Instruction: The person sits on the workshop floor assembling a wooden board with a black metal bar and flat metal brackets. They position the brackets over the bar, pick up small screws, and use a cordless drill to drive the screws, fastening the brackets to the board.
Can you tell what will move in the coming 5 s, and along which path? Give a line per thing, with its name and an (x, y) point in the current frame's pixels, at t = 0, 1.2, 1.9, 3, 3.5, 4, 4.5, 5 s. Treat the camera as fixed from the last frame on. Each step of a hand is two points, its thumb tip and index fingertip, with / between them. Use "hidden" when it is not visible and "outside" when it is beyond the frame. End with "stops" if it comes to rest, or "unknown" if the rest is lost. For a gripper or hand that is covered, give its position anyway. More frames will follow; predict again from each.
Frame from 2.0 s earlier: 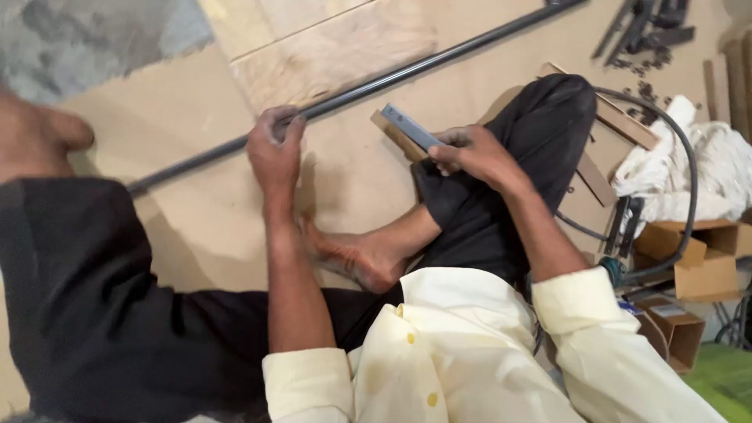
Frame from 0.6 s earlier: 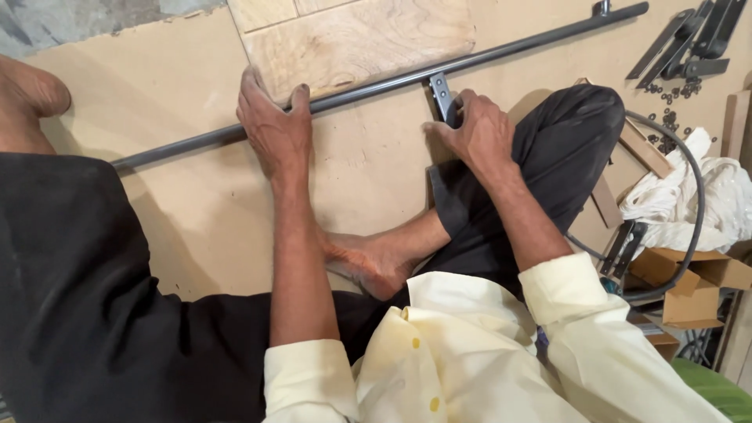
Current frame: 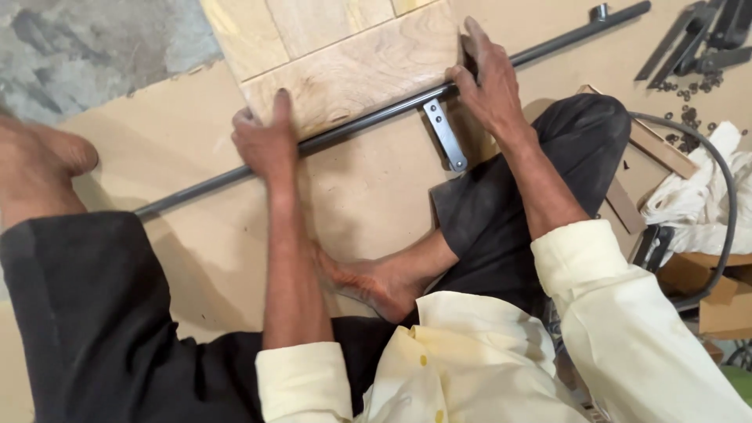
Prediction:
flat metal roller bracket: (445, 134) (440, 62) (431, 58) stops
flat metal roller bracket: hidden hidden (711, 6) (355, 164) (321, 135) (304, 120) (291, 117) (291, 116)
wooden panel board: (335, 47) outside outside (350, 61) (344, 58) (346, 61) (338, 73) (337, 74)
left hand: (286, 94)/(242, 109) (289, 100)/(247, 73) (291, 97)/(259, 89) (276, 85)/(242, 75) (274, 85)/(239, 74) (277, 84)/(240, 80) (266, 101)/(235, 91) (246, 105)/(206, 94)
right hand: (454, 70)/(474, 18) (448, 100)/(469, 69) (704, 6)/outside (373, 181)/(376, 160) (319, 161)/(333, 151) (299, 159)/(319, 141) (302, 161)/(298, 121) (341, 148)/(336, 85)

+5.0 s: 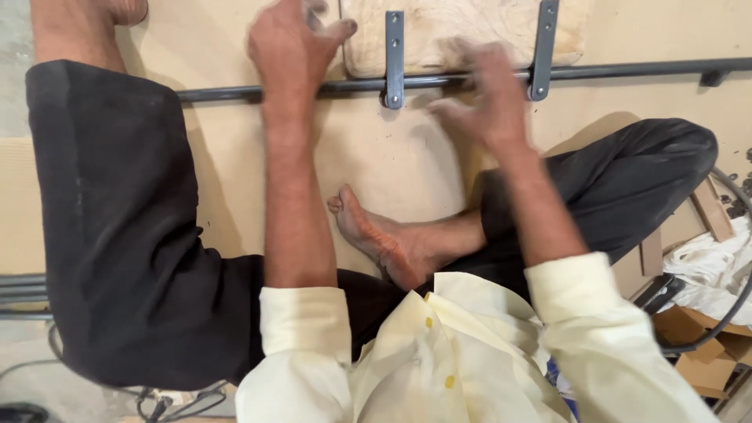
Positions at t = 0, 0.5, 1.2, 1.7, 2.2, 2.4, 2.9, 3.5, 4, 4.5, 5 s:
flat metal roller bracket: (544, 49) (549, 46) (543, 47) (539, 47) (560, 54) (574, 35) stops
flat metal roller bracket: (394, 59) (406, 56) (399, 59) (397, 58) (402, 69) (416, 64) (422, 45) stops
wooden panel board: (461, 29) outside outside outside outside stops
short wooden strip: (651, 253) (651, 253) (651, 253) (651, 253) (651, 253) (651, 253) (651, 253) (651, 253) (651, 253) (651, 253) (698, 233)
left hand: (352, 31)/(315, 5) (421, 117)/(381, 30) (424, 110)/(386, 35) (419, 114)/(390, 36) (422, 123)/(394, 43) (424, 118)/(391, 42) (496, 138)/(498, 116) (528, 164)/(539, 132) (500, 200)/(512, 164) (504, 175)/(512, 136) (488, 173)/(487, 136)
right hand: (431, 111)/(455, 41) (535, 108)/(581, 11) (536, 109)/(572, 20) (532, 109)/(568, 22) (562, 116)/(614, 34) (742, 123)/outside outside (738, 218)/outside (730, 228)/outside (676, 243)/(687, 235) (702, 249)/(715, 247)

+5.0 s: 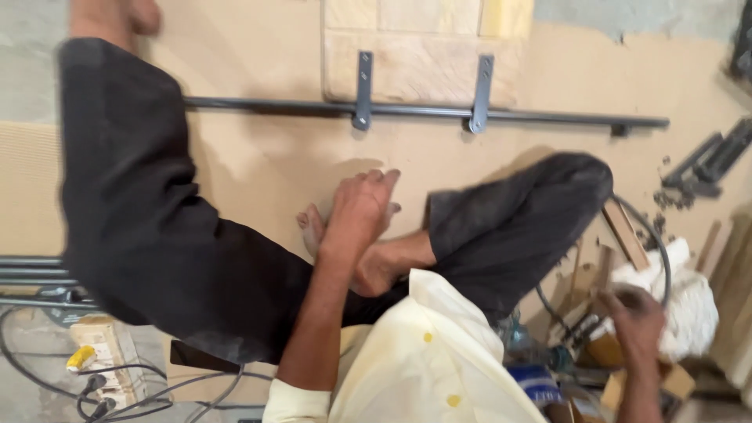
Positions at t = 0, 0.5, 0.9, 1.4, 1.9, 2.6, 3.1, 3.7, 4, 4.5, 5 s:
flat metal roller bracket: (482, 94) (482, 94) (482, 94) (482, 94) (482, 94) (482, 94) (482, 94) (473, 103) (473, 102) (472, 104) (476, 109)
flat metal roller bracket: (363, 90) (363, 90) (363, 90) (363, 90) (363, 90) (363, 90) (363, 90) (351, 102) stops
wooden panel board: (425, 41) (425, 41) (425, 41) (425, 41) (425, 41) (425, 41) (425, 41) (410, 80) (413, 75) (411, 26) (411, 26)
short wooden strip: (602, 280) (415, 136) (382, 121) (377, 123) (394, 133) (391, 129) (397, 115) stops
left hand: (395, 207)/(394, 175) (384, 145)/(375, 102) (356, 135)/(370, 113) (359, 129)/(368, 120) (369, 139)/(378, 125) (362, 128)/(368, 127) (366, 149)/(360, 108) (368, 151)/(332, 79) (371, 152)/(333, 75) (466, 155)/(465, 78) (479, 149)/(470, 83)
right hand: (603, 294)/(615, 294) (450, 147)/(445, 133) (415, 131)/(405, 116) (419, 137)/(404, 120) (424, 138)/(417, 131) (424, 131)/(430, 129) (440, 145)/(446, 109) (457, 153)/(486, 87) (458, 154)/(485, 89) (463, 157)/(484, 89) (468, 160)/(488, 95)

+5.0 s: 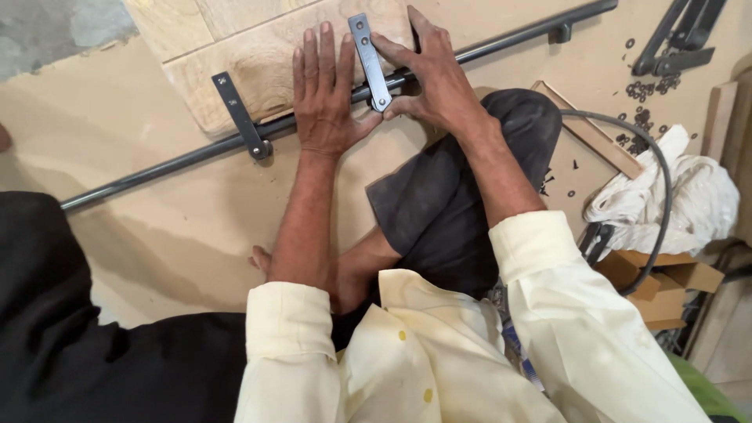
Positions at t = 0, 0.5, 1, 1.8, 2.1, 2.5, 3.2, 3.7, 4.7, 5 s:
long wooden strip: (587, 130) (587, 130) (586, 119) (435, 31) outside outside outside outside (334, 43) (334, 43)
left hand: (395, 103)/(349, 34) (394, 101)/(347, 34) (396, 101)/(351, 29) (393, 114)/(328, 36) (388, 116)/(324, 34) (387, 104)/(322, 31) (391, 109)/(328, 25) (383, 114)/(326, 24) (388, 105)/(328, 27) (377, 106)/(326, 30)
right hand: (389, 119)/(376, 39) (488, 77)/(510, 24) (605, 154)/(620, 133) (445, 66)/(449, 77) outside outside outside outside (402, 56)/(402, 42) (366, 55)/(364, 30)

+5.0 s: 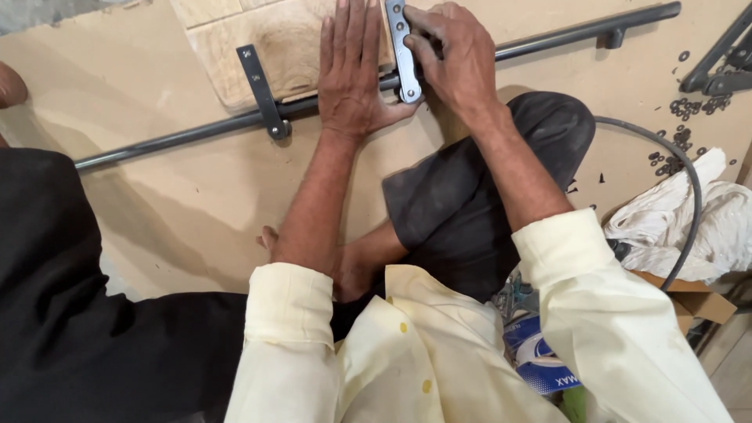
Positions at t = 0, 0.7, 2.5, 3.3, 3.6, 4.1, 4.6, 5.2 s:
teal power drill: (517, 296) (517, 296) (517, 296) (517, 296) (517, 296) (517, 296) (517, 296) (567, 294)
left hand: (413, 91)/(370, 3) (411, 81)/(374, 1) (406, 100)/(364, 0) (417, 91)/outside (409, 89)/outside (414, 90)/outside (418, 87)/outside (424, 87)/outside

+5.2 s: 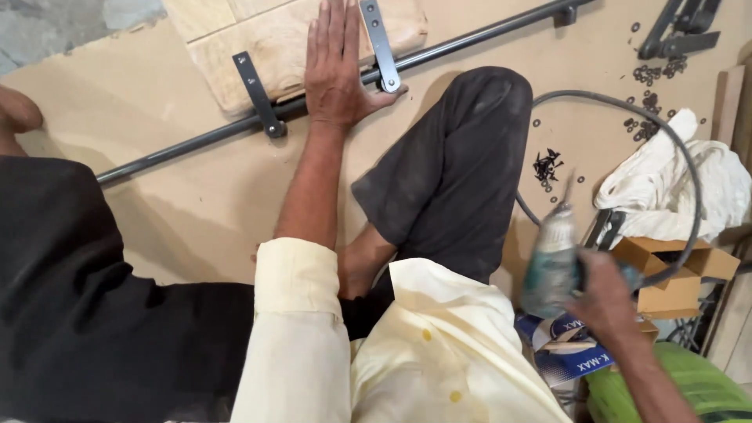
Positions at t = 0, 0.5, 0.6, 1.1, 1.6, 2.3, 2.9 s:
teal power drill: (555, 268) (539, 107) (512, 92) (461, 62) (445, 52) (451, 31) (435, 37)
small black screw: hidden (435, 44) (411, 41) (376, 34) hidden hidden hidden
left hand: (400, 91)/(345, 6) (398, 98)/(340, 17) (395, 99)/(337, 19) (395, 103)/(340, 23) (395, 100)/(347, 30) (393, 92)/(352, 54) (394, 86)/(349, 66)
right hand: (556, 297)/(572, 253) (514, 136)/(523, 111) (490, 122)/(500, 104) (450, 104)/(466, 73) (437, 94)/(452, 59) (441, 72)/(455, 69) (431, 72)/(441, 69)

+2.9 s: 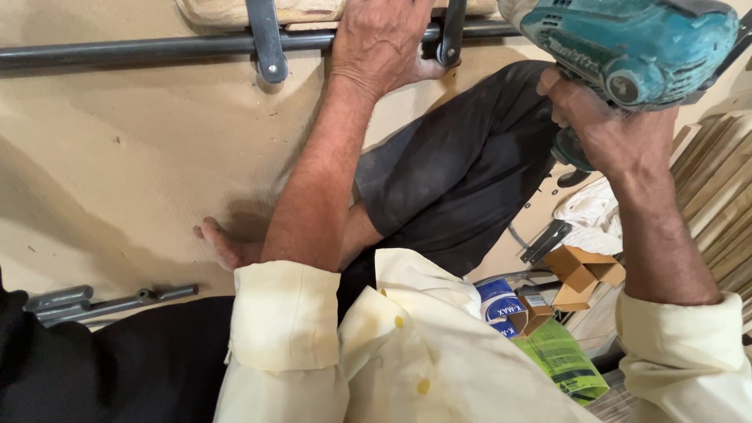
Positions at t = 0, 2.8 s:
teal power drill: (629, 47) (636, 105)
right hand: (552, 74)/(555, 73) (541, 36)/(557, 34)

